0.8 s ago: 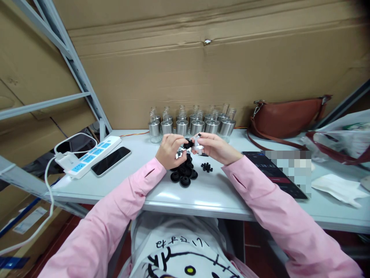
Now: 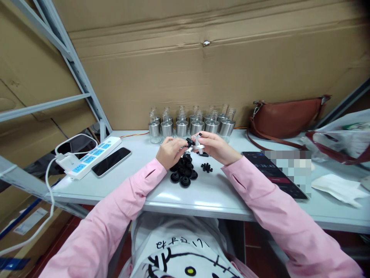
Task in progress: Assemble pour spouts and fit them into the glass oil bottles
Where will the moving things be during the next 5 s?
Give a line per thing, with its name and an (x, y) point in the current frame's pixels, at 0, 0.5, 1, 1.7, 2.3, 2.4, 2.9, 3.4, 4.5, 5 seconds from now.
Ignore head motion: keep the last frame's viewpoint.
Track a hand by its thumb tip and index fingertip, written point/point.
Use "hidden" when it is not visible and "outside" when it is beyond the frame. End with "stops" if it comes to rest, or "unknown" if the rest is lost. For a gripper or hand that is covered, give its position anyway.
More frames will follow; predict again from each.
white pour spout body: (198, 144) (201, 131) (196, 135) (187, 136) (187, 138) (187, 138) (188, 139) stops
left hand: (187, 147)/(187, 146) (186, 147)/(187, 147) (187, 148)/(187, 147) (185, 149)/(185, 137) (186, 152)/(186, 140) (186, 152)/(186, 141) (186, 151)/(186, 143) (187, 151)/(186, 144) (185, 150)/(183, 143) (185, 150)/(183, 147)
right hand: (197, 140)/(197, 141) (201, 130)/(199, 131) (196, 135)/(195, 135) (191, 147)/(191, 138) (190, 153)/(191, 142) (190, 153)/(191, 142) (190, 153)/(192, 143) (191, 153)/(192, 144) (188, 150)/(190, 141) (188, 150)/(186, 142)

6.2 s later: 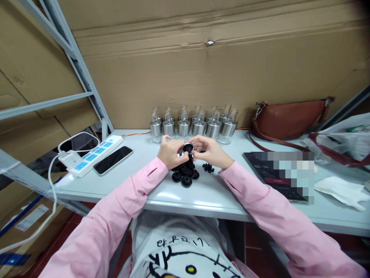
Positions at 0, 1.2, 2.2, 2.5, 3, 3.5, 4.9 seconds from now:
black spout flip lever: hidden hidden hidden hidden (205, 151) (200, 143) (195, 139)
left hand: (187, 153)/(181, 154) (187, 152)/(184, 148) (193, 152)/(191, 143) (193, 152)/(192, 145) (192, 152)/(192, 146) (191, 152)/(195, 143) (193, 155)/(197, 148)
right hand: (192, 155)/(188, 144) (191, 152)/(191, 142) (201, 142)/(198, 142) (213, 148)/(209, 150) (209, 155)/(207, 156) (201, 146)/(204, 146) (197, 143)/(199, 141)

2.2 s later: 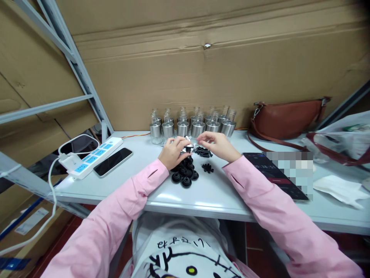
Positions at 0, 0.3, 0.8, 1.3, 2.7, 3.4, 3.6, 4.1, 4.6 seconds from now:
black spout flip lever: hidden hidden (204, 152) (199, 143) (194, 140) (193, 140) (193, 140) (194, 141) (198, 146)
left hand: (192, 153)/(191, 144) (192, 153)/(191, 146) (191, 153)/(192, 147) (191, 153)/(194, 144) (193, 156)/(196, 148) (195, 157)/(196, 147) (195, 157)/(196, 147) (194, 160)/(195, 150) (196, 160)/(196, 149)
right hand: (200, 143)/(198, 143) (212, 149)/(208, 150) (208, 156)/(207, 156) (200, 147)/(203, 146) (196, 144)/(198, 142) (196, 143)/(199, 143) (196, 144)/(200, 143) (198, 144)/(194, 148) (193, 151)/(190, 149)

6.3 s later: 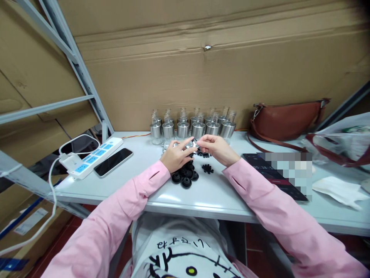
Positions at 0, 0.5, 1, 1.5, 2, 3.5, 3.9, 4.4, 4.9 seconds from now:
left hand: (194, 158)/(196, 150) (194, 158)/(195, 149) (194, 159)/(194, 150) (192, 156)/(193, 150) (191, 156)/(192, 151) (194, 161)/(194, 157) (195, 159)/(194, 156) (195, 159)/(191, 152) (195, 160)/(190, 154)
right hand: (196, 143)/(200, 144) (198, 143)/(196, 147) (197, 145)/(195, 147) (196, 146)/(191, 146) (197, 147)/(191, 147) (198, 153)/(190, 149) (195, 150)/(189, 148) stops

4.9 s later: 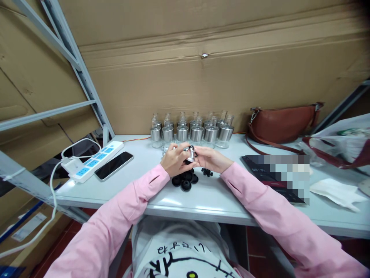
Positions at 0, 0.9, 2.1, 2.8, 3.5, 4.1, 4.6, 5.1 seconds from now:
white pour spout body: (191, 154) (194, 148) (200, 140) (207, 131) (205, 135) (203, 138) (201, 142) (187, 129)
round black spout collar: (188, 161) (192, 154) (200, 145) (206, 137) (204, 143) (202, 145) (201, 150) (187, 137)
black spout flip lever: (193, 148) (197, 142) (201, 138) (208, 124) (205, 127) (204, 130) (202, 134) (185, 122)
glass oil bottle with steel sleeve: (156, 135) hidden (195, 177) (198, 177) (198, 177) (198, 177) (198, 179) (191, 169)
right hand: (193, 151)/(187, 150) (198, 141)/(193, 147) (202, 135)/(201, 133) (211, 131)/(215, 127) (209, 134)/(203, 123) (205, 138)/(201, 125) (204, 142)/(198, 130) (229, 121)/(206, 119)

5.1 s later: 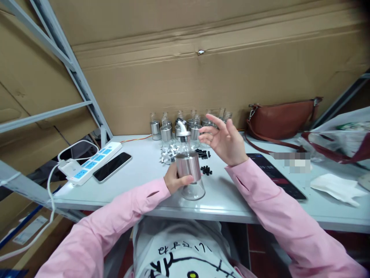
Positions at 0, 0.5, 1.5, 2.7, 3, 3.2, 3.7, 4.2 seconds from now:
white pour spout body: (182, 128) (132, 116) (150, 115) stops
round black spout collar: (183, 137) (133, 122) (151, 120) stops
black spout flip lever: (180, 121) (128, 112) (148, 111) stops
glass oil bottle with steel sleeve: (188, 168) (142, 137) (154, 136) stops
white pour spout body: hidden hidden hidden hidden (167, 155) (167, 155) (168, 157) (177, 158)
left hand: (193, 178)/(198, 167) (151, 137)/(146, 137) (155, 150)/(149, 140) (158, 142)/(156, 146) (171, 155)/(162, 158) (173, 158)/(162, 159) (173, 160)/(163, 160) (182, 165)/(177, 160)
right hand: (226, 119)/(203, 117) (213, 123)/(200, 127) (202, 133)/(200, 129) (200, 135)/(197, 132) (200, 135)/(196, 134) (199, 136)/(196, 135) (200, 136)/(197, 134) (190, 150)/(188, 149)

